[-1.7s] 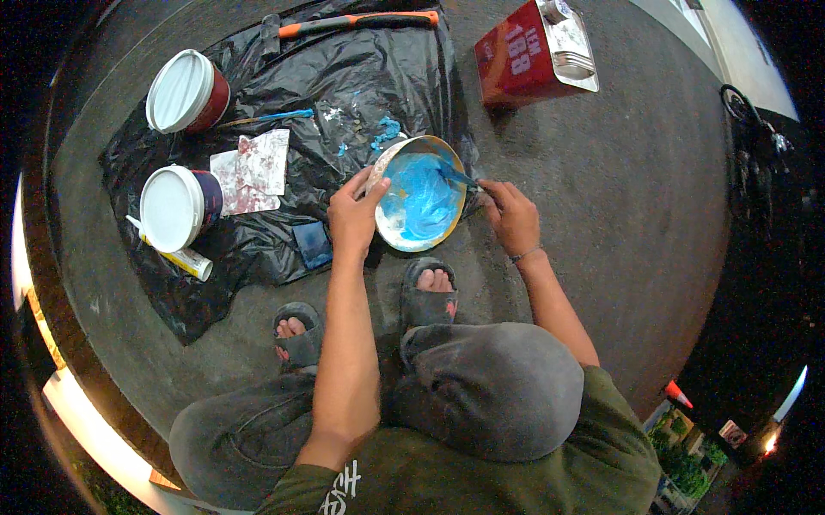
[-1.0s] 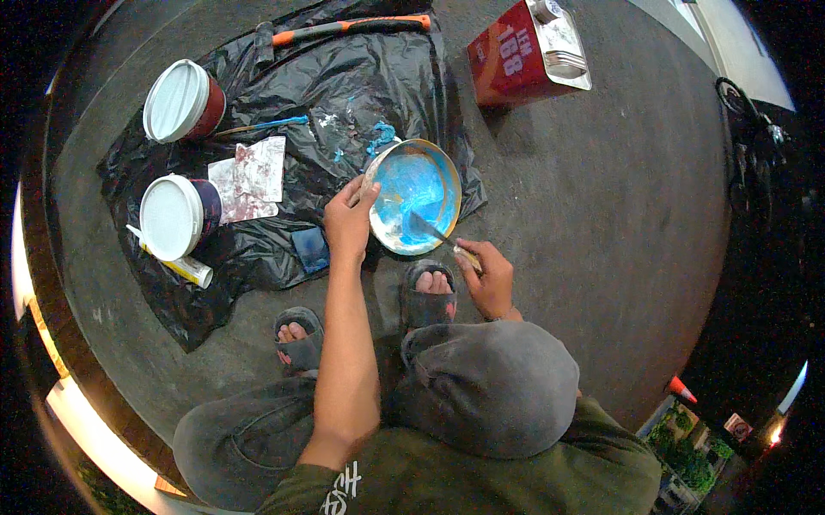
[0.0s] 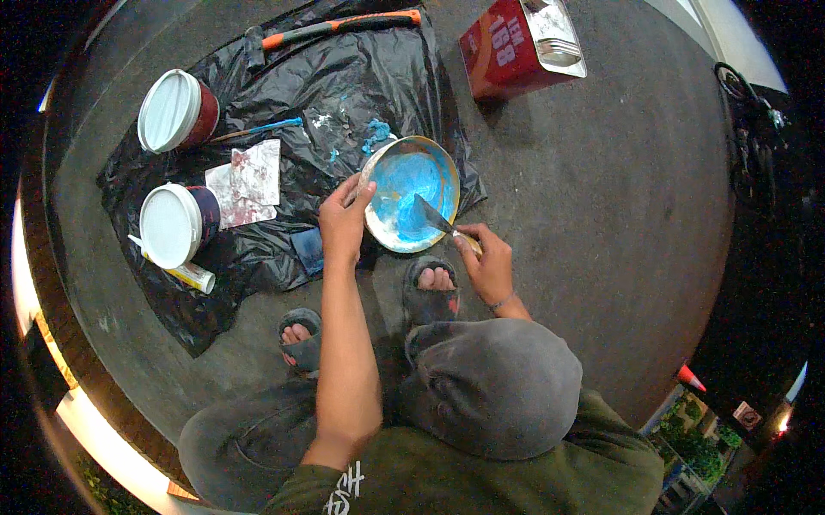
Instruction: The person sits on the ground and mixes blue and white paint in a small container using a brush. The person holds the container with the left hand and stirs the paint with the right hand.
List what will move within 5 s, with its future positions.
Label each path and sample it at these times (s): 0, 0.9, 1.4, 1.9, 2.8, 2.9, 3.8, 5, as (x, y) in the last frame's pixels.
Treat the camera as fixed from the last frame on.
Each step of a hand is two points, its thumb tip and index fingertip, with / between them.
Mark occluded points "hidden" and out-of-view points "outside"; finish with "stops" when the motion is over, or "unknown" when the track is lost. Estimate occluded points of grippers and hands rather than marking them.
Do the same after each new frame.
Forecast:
round paint mixing container: (409, 193) (390, 195) (390, 216) (389, 218) (339, 224) (344, 227) (347, 205) (346, 201)
putty knife with wooden handle: (447, 228) (431, 211) (435, 220) (444, 237) (416, 230) (400, 240) (404, 203) (405, 204)
left hand: (372, 182)/(362, 175) (347, 191)/(334, 185) (353, 234)/(332, 224) (364, 246)/(346, 225) (306, 268)/(294, 236) (316, 268)/(303, 239) (303, 224)/(290, 219) (312, 219)/(292, 208)
right hand: (457, 238)/(462, 230) (443, 231)/(447, 218) (444, 242)/(443, 224) (451, 251)/(453, 235) (418, 256)/(417, 236) (419, 253)/(417, 234) (421, 224)/(415, 204) (416, 212)/(416, 197)

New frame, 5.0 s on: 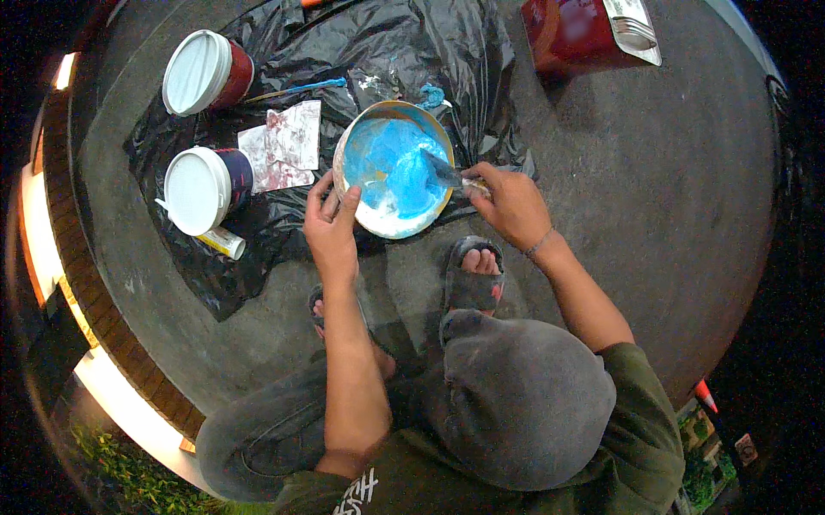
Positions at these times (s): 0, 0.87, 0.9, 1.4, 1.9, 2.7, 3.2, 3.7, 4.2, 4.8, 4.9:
putty knife with wooden handle: (458, 179) (458, 186) (458, 194) (454, 200) (461, 182) (452, 200) (459, 180) (457, 200) (454, 200) (458, 195) (456, 191)
right hand: (469, 188)/(470, 172) (466, 191)/(470, 182) (466, 193)/(469, 184) stops

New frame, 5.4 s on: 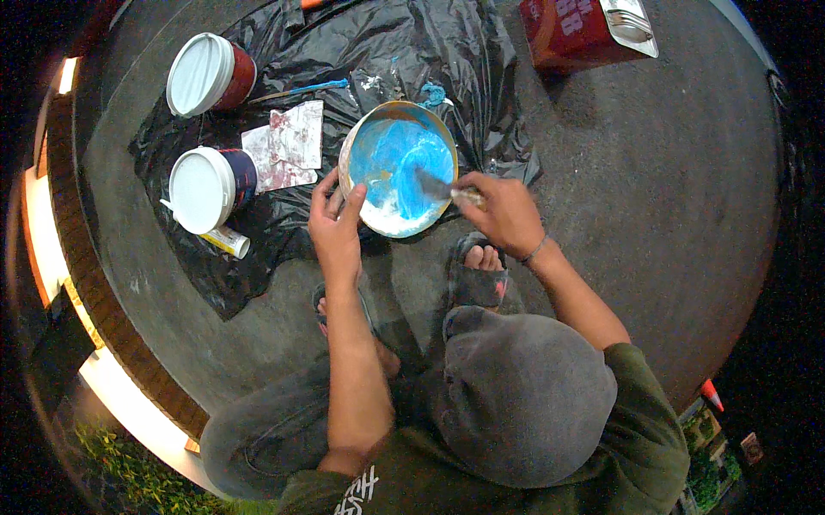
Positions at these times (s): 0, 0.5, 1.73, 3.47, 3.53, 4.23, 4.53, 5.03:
putty knife with wooden handle: (451, 192) (456, 194) (465, 188) (462, 175) (464, 167) (468, 175) (461, 198) (455, 198)
right hand: (460, 199)/(462, 185) (462, 193)/(464, 182) (473, 186)/(475, 175) (478, 184)/(474, 167) (478, 184)/(476, 168) (473, 192)/(475, 182) (468, 195)/(471, 186) (461, 202)/(464, 190)

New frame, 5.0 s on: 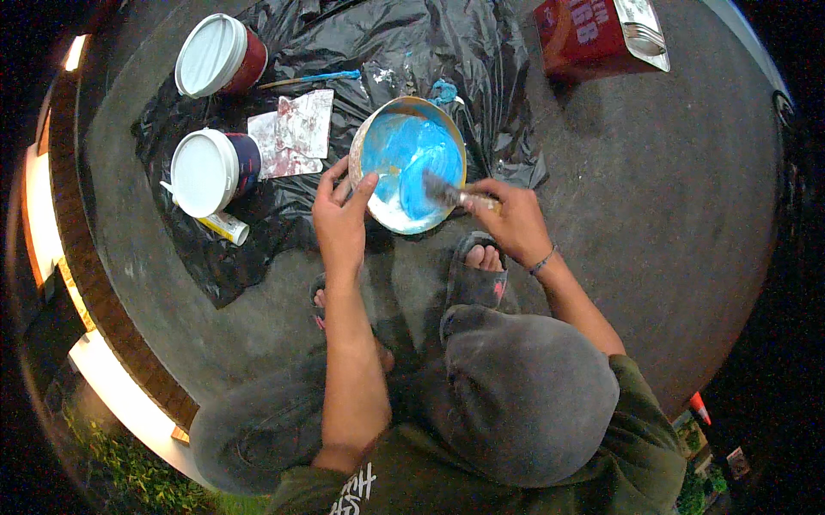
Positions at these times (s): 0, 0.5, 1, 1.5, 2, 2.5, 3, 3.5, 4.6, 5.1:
putty knife with wooden handle: (460, 197) (459, 190) (452, 205) (463, 194) (466, 184) (478, 174) (467, 191) (464, 195) (472, 176) (466, 197)
right hand: (467, 201)/(469, 190) (468, 199)/(470, 188) (466, 205)/(467, 191) (473, 195)/(475, 182) (480, 188)/(483, 179) (477, 193)/(481, 183) stops

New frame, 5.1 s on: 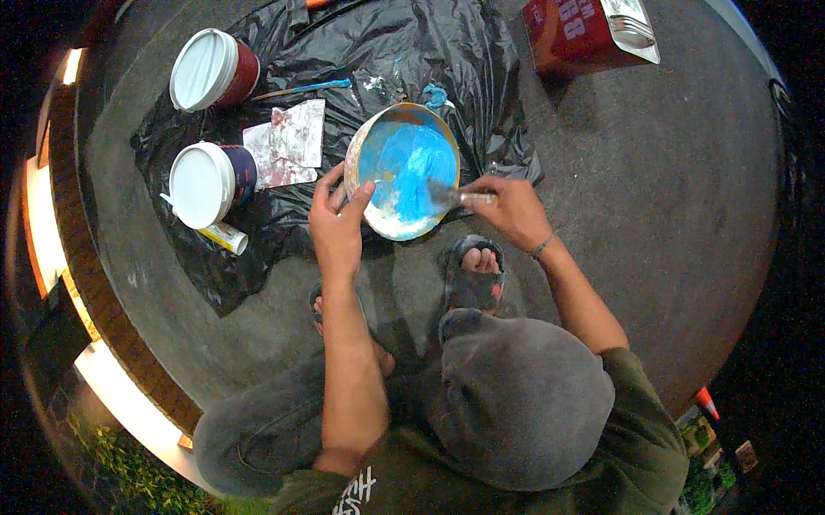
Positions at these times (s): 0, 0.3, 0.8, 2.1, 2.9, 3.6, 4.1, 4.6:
putty knife with wooden handle: (460, 198) (459, 192) (459, 189) (460, 187) (469, 178) (459, 193) (460, 193) (458, 199)

